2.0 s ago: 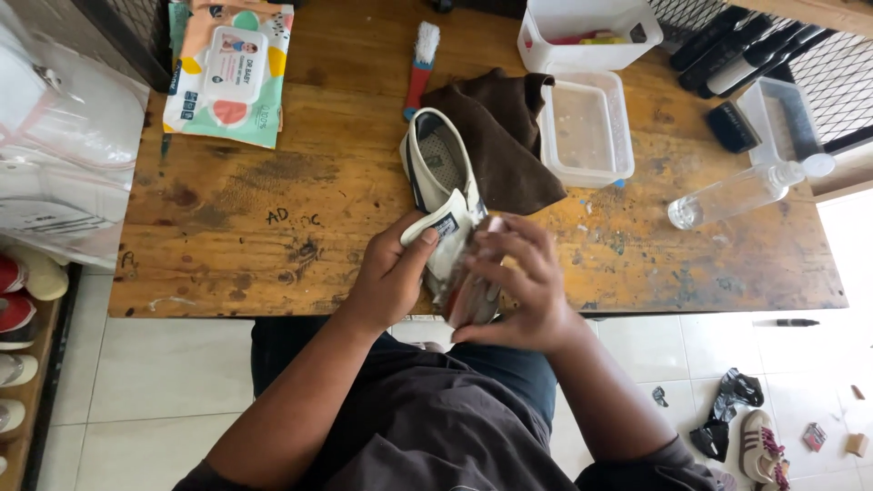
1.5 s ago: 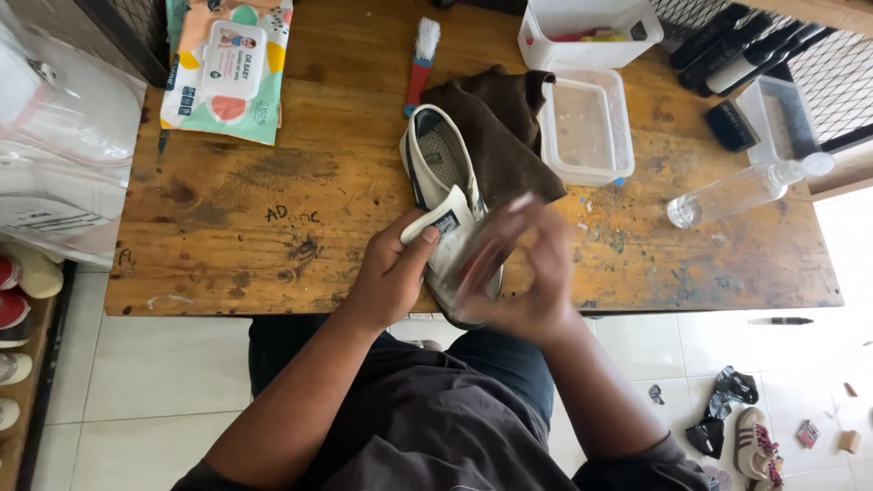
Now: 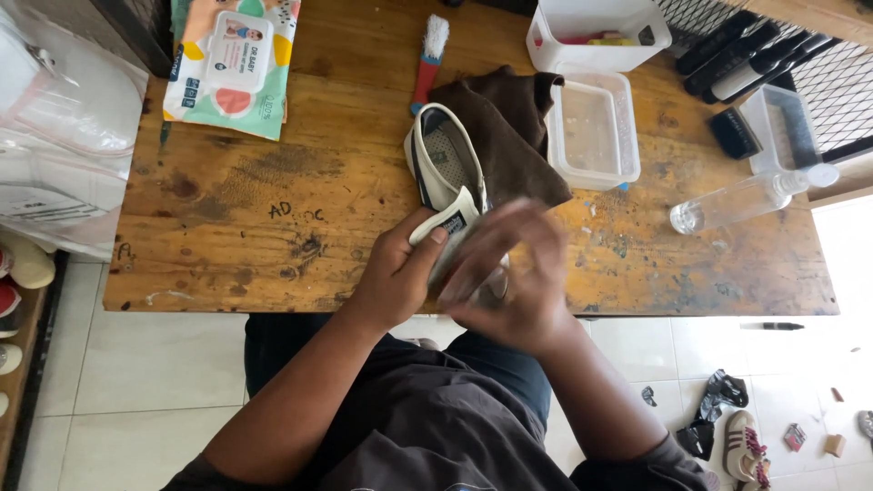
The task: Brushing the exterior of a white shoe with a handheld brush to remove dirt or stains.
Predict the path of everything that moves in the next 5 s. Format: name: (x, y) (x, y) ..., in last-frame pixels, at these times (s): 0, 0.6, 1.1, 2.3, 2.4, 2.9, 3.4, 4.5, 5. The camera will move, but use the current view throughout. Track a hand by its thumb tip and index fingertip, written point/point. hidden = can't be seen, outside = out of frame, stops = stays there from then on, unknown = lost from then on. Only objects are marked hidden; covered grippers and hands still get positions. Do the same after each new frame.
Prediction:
brown wooden scrub brush: (475, 256) (469, 269) (508, 230) (512, 246) (474, 297) (500, 281) (522, 240) (521, 229) (506, 262)
left hand: (436, 230)/(459, 244) (435, 233)/(460, 245) (438, 233)/(461, 239) (438, 231)/(459, 242) (443, 221)/(469, 230) (436, 229)/(461, 235) (437, 229)/(462, 232) (439, 226)/(466, 223) (438, 228)/(464, 222)
right hand: (461, 283)/(517, 219) (460, 284)/(507, 218) (477, 270)/(529, 205) (481, 292)/(528, 241) (448, 356)/(468, 295) (461, 363)/(474, 326) (489, 282)/(542, 229) (494, 264)/(537, 212) (485, 329)/(512, 276)

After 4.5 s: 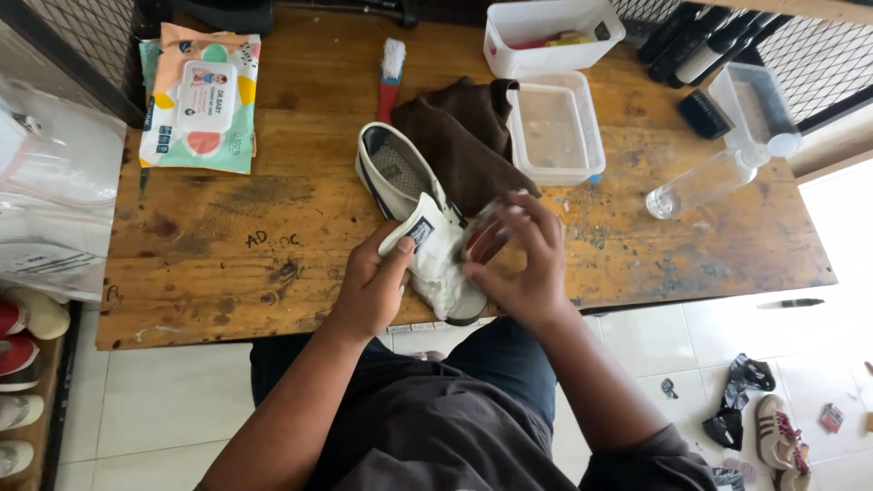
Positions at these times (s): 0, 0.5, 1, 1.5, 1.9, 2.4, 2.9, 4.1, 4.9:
white sneaker with navy stripes: (420, 224) (420, 223) (422, 224) (423, 223) (425, 226) (429, 227) (429, 227) (391, 226) (309, 149)
brown wooden scrub brush: (486, 235) (471, 267) (520, 246) (559, 239) (576, 226) (588, 229) (588, 237) stops
left hand: (405, 240)/(433, 234) (404, 242)/(431, 233) (404, 241)/(429, 246) (404, 241)/(430, 239) (405, 238)/(432, 247) (404, 240)/(429, 230) (402, 239)/(427, 232) (315, 233)/(338, 222) (212, 76)/(262, 61)
right hand: (461, 271)/(497, 217) (455, 335)/(478, 281) (509, 297)/(540, 232) (541, 265)/(587, 229) (549, 252)/(603, 226) (556, 260)/(613, 242) (558, 264)/(610, 260) (452, 187)/(467, 168) (495, 162)/(496, 157)

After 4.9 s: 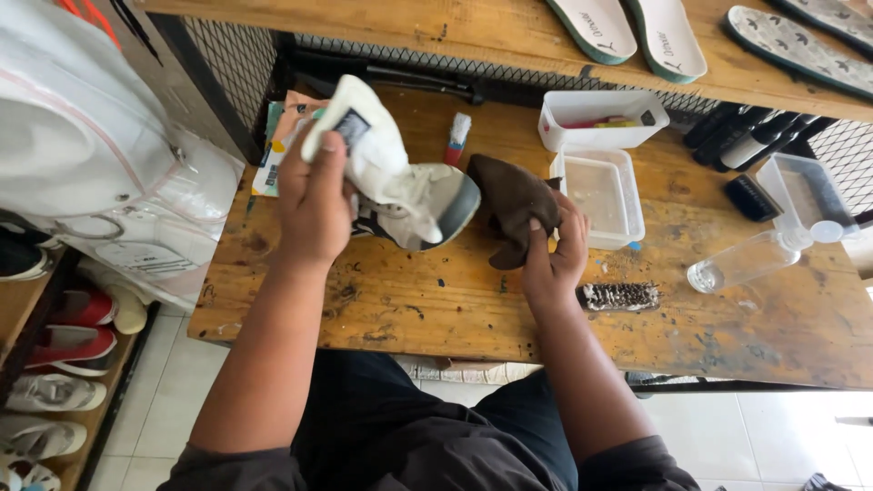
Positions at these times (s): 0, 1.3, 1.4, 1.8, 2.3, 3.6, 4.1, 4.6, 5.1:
white sneaker with navy stripes: (386, 191) (405, 215) (403, 215) (441, 244) (435, 251) (437, 248) (441, 246) stops
dark brown cloth: (516, 205) (491, 219) (491, 220) (502, 239) (481, 239) (518, 261) (502, 239) (510, 236) (502, 237)
left hand: (329, 133)/(363, 125) (453, 214)/(449, 238) (453, 211)/(449, 240) (452, 214)/(446, 242) (446, 205)/(447, 236) (447, 210)/(452, 237) (443, 211)/(454, 239) (446, 214)/(453, 241) (436, 227)/(430, 248)
right hand: (538, 217)/(539, 213) (486, 267)/(473, 258) (485, 273)/(469, 264) (494, 286)/(483, 285) (487, 267)/(475, 221) (524, 313)/(511, 321) (531, 276)/(502, 243) (546, 261)/(515, 245) (501, 279)/(483, 277)

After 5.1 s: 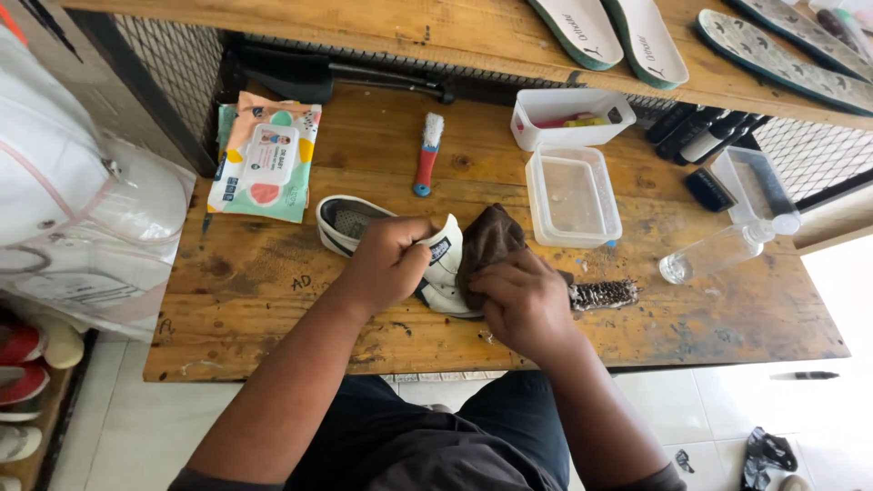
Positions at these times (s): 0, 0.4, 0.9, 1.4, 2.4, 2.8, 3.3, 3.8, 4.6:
dark brown cloth: (491, 250) (494, 246) (494, 235) (493, 234) (497, 230) (502, 234) (493, 238) (488, 235) (516, 163)
left hand: (424, 244)/(418, 267) (424, 245)/(412, 268) (421, 241)/(411, 263) (423, 246)/(409, 268) (417, 262)/(395, 276) (416, 263)/(390, 273) (416, 261)/(393, 277) (416, 262)/(393, 274) (416, 260)/(403, 275)
right hand: (493, 293)/(474, 292) (478, 293)/(455, 286) (511, 263)/(490, 245) (514, 268)/(492, 246) (518, 268)/(498, 228) (515, 268)/(492, 247) (493, 281)/(467, 269) (478, 272)/(450, 264) (549, 172)/(526, 144)

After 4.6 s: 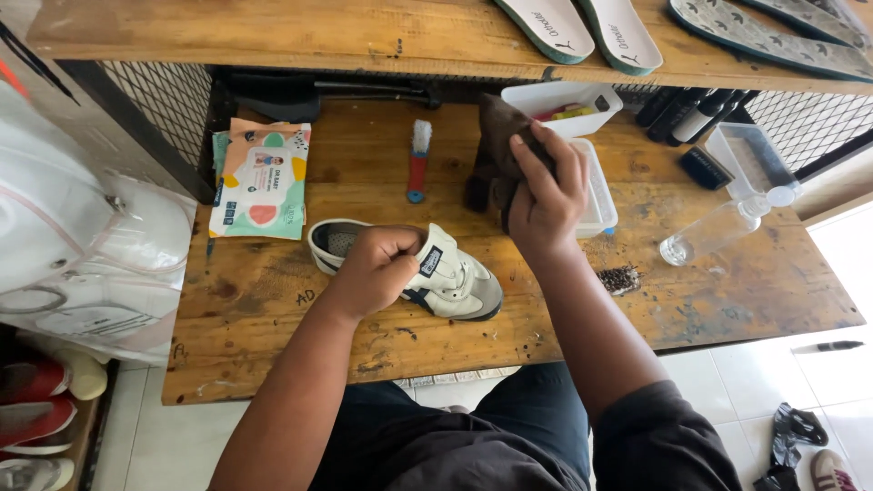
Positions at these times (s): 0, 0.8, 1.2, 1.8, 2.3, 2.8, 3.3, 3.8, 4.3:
white sneaker with navy stripes: (426, 270) (440, 268) (426, 237) (443, 261) stops
brown wooden scrub brush: (615, 281) (615, 281) (615, 281) (615, 281) (615, 281) (615, 281) (615, 281) (600, 299) (649, 189)
dark brown cloth: (496, 161) (486, 213) stops
left hand: (415, 264)/(403, 279) (426, 244)/(431, 261) (477, 268)/(483, 276) (466, 324)/(460, 324) (449, 330)/(450, 333) (445, 338)/(453, 338) (445, 345)/(451, 337) (443, 346)/(452, 338) (445, 347)/(449, 346)
right hand: (537, 166)/(510, 140) (462, 332)/(479, 285) (449, 342)/(482, 292) (500, 325)/(493, 332) (479, 343)/(479, 338) (498, 351)/(493, 340) (629, 315)/(632, 258) (608, 327)/(607, 294) (649, 203)/(640, 189)

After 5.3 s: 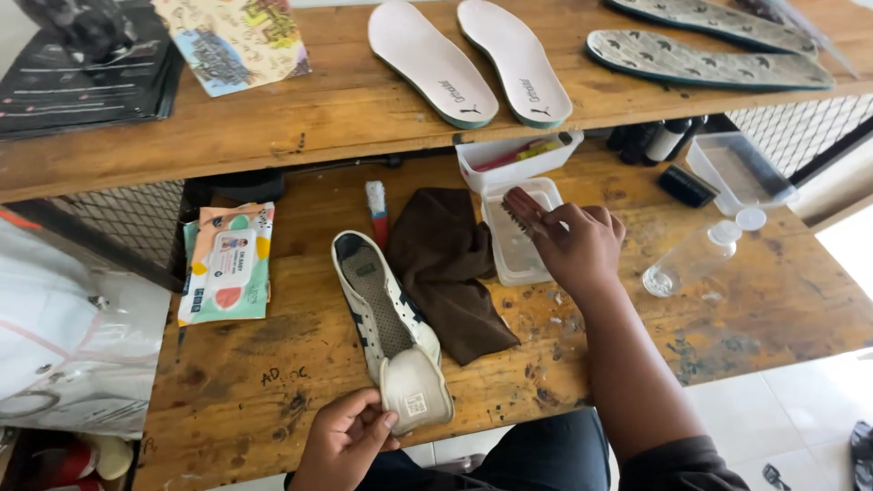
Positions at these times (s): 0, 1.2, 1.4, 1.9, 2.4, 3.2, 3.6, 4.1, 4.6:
brown wooden scrub brush: (527, 214) (525, 214) (534, 208) (548, 201) stops
right hand: (534, 235)/(548, 223) (533, 234)/(542, 223) (540, 222)/(553, 217) (553, 217)/(565, 209) (553, 220)/(565, 206) (551, 221)/(564, 206) (553, 222)/(564, 207) (552, 222)/(563, 206) (551, 223)/(568, 201)

